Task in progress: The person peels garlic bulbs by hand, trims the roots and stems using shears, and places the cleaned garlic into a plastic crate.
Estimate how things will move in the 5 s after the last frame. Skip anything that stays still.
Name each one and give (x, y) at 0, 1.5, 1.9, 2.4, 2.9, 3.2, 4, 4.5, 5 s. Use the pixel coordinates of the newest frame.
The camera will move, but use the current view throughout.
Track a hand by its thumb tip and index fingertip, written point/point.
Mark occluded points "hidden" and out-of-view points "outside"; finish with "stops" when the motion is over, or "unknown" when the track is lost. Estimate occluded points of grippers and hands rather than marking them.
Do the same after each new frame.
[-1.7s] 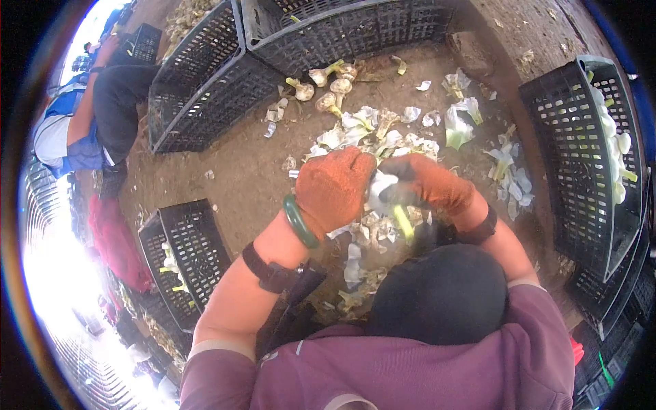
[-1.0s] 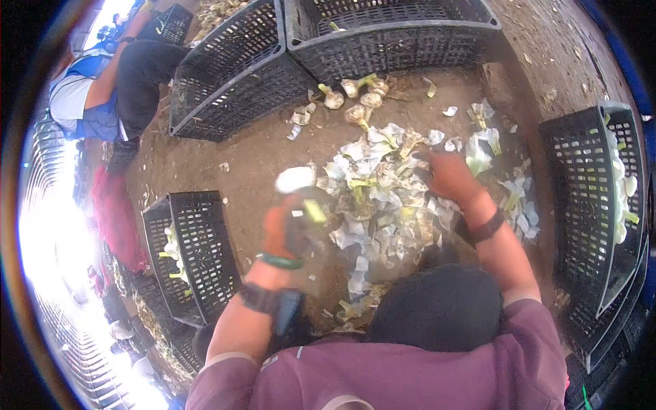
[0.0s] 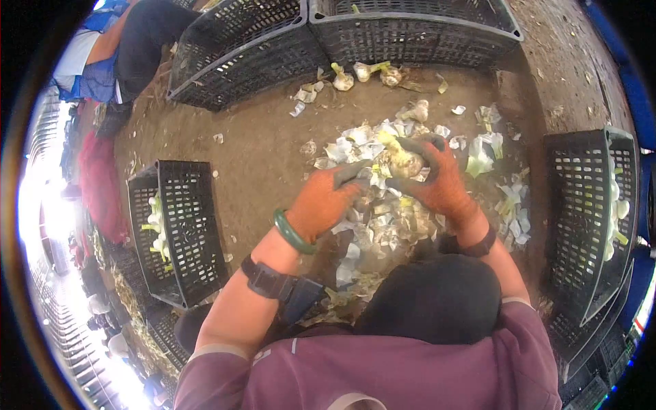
garlic bulb: (405, 162) (417, 174) (413, 208) (399, 163) (477, 128) (636, 182) hidden hidden hidden
garlic bulb: (417, 111) (417, 111) (417, 111) (417, 111) (417, 111) (417, 111) (425, 155) (413, 173) (411, 173)
small knife: hidden hidden hidden hidden (331, 238) (326, 257) hidden hidden hidden
left hand: (360, 188)/(364, 180) (387, 178)/(384, 156) (395, 169)/(394, 155) (392, 190)/(399, 195) (372, 202)/(376, 194) (336, 231)/(339, 222) (370, 191)/(376, 175) (391, 182)/(392, 179) (384, 171)/(383, 161)
right hand: (395, 184)/(401, 144) (413, 167)/(408, 156) (411, 178)/(403, 180) (433, 176)/(435, 158) (488, 137)/(480, 116) (439, 88)/(436, 65) (418, 175)/(432, 131) (409, 195)/(406, 149) (422, 186)/(407, 149)

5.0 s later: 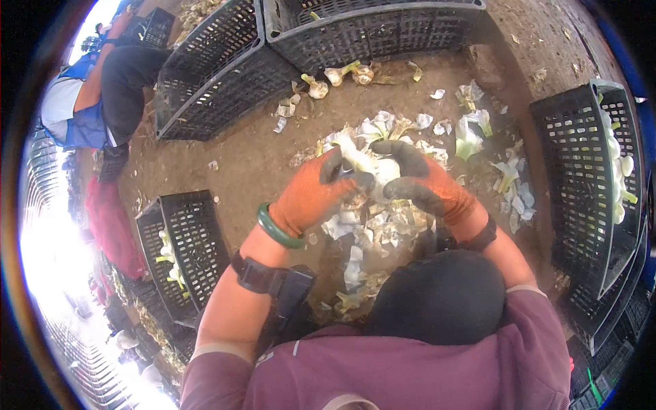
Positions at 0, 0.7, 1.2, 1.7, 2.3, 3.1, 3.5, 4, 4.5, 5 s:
garlic bulb: (382, 172) (402, 170) (386, 161) (363, 167) (360, 172) (357, 189) (369, 190) (353, 188) (205, 209) hidden
small knife: hidden hidden hidden hidden hidden (359, 256) (359, 259) (295, 252) (248, 245) (274, 241)
left hand: (354, 176)/(355, 165) (337, 161)/(335, 153) (361, 173)/(361, 146) (376, 188)/(370, 170) (370, 191)/(362, 172) (354, 223)/(362, 218) (377, 232)/(383, 209) (354, 218)/(365, 203) (216, 223)/(222, 205) (258, 222)/(263, 218)
right hand: (390, 185)/(373, 149) (388, 171)/(386, 139) (387, 169)/(376, 161) (385, 155)/(375, 150) (395, 186)/(389, 172) (391, 185)/(384, 168) (372, 197)/(354, 169) (383, 160)/(369, 147) (344, 93)/(349, 89) (322, 71)/(323, 67)

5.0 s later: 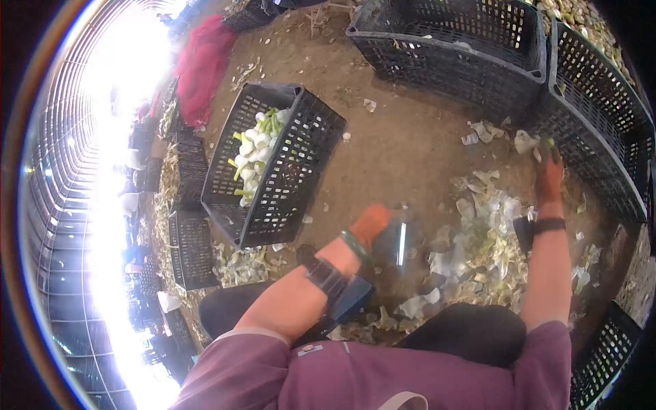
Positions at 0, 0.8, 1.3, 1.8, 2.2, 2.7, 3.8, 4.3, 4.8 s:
garlic bulb: (525, 142) (540, 273) (542, 266) (548, 262) (544, 267) (539, 268) (265, 126) hidden hidden
garlic bulb: (544, 155) (544, 155) (544, 155) (544, 155) (544, 155) (544, 155) (544, 154) (547, 184) (547, 259)
small knife: (401, 243) (540, 270) hidden hidden hidden hidden (322, 176) (456, 228) (544, 261)
left hand: (403, 215)/(406, 213) (536, 276)/(542, 263) (542, 269)/(540, 266) (537, 277)/(545, 260) (541, 264)/(534, 254) (541, 278)/(548, 252) (292, 126)/(306, 131) (457, 238)/(463, 230) (545, 270)/(542, 266)
right hand: (547, 146)/(544, 140) (535, 292)/(562, 264) (546, 284)/(571, 262) (569, 280)/(555, 267) (558, 284)/(556, 270) (560, 291)/(554, 264) (552, 176)/(558, 160) (546, 189)/(561, 178) (543, 287)/(571, 260)

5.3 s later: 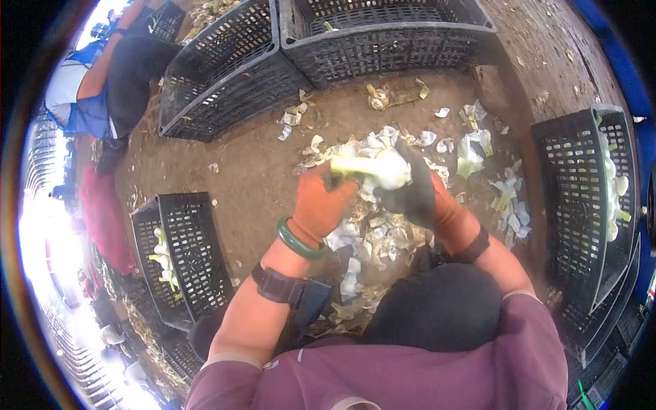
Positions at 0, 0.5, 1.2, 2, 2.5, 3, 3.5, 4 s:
garlic bulb: (390, 170) (393, 175) (380, 169) (364, 177) (356, 175) (603, 122) hidden hidden
garlic bulb: (378, 98) (378, 98) (378, 98) (378, 98) (378, 98) (378, 98) (376, 100) (409, 166)
small knife: (338, 185) (331, 199) hidden hidden hidden hidden (299, 241) hidden
left hand: (354, 180)/(358, 175) (311, 147)/(317, 150) (345, 174)/(341, 149) (360, 200)/(352, 182) (355, 202)/(355, 182) (323, 215)/(323, 209) (302, 227)/(306, 224) (362, 177)/(364, 160)
right hand: (399, 150)/(374, 174) (375, 186)/(377, 162) (394, 169)/(368, 166) (383, 168)/(368, 168) (385, 206)/(380, 142) (616, 159)/(600, 100) (377, 101)/(385, 91) (394, 190)/(406, 141)

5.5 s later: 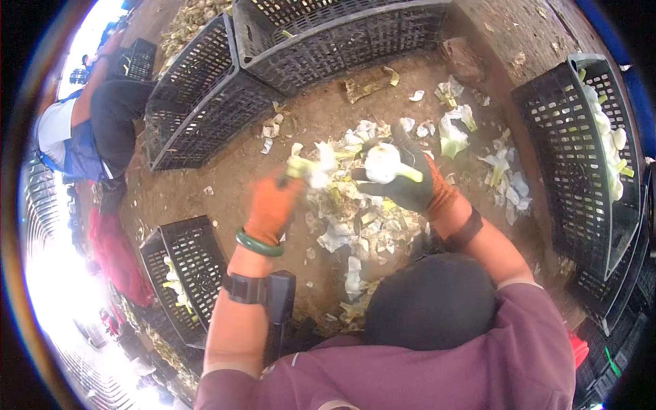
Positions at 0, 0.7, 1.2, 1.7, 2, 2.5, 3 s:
garlic bulb: (382, 163) (361, 160) (358, 159) (356, 195) (349, 173) (331, 175) hidden
left hand: (310, 181)/(304, 161) (335, 176)/(328, 155) (330, 177)/(320, 154) (328, 179)/(323, 159) (347, 184)/(336, 169) (333, 204)/(339, 192) (148, 244)/(145, 223)
right hand: (386, 154)/(367, 147) (369, 163)/(356, 150) (367, 158)/(354, 154) (361, 184)/(350, 186) (361, 168)/(351, 165) (407, 182)/(407, 161) (503, 268)/(493, 233)

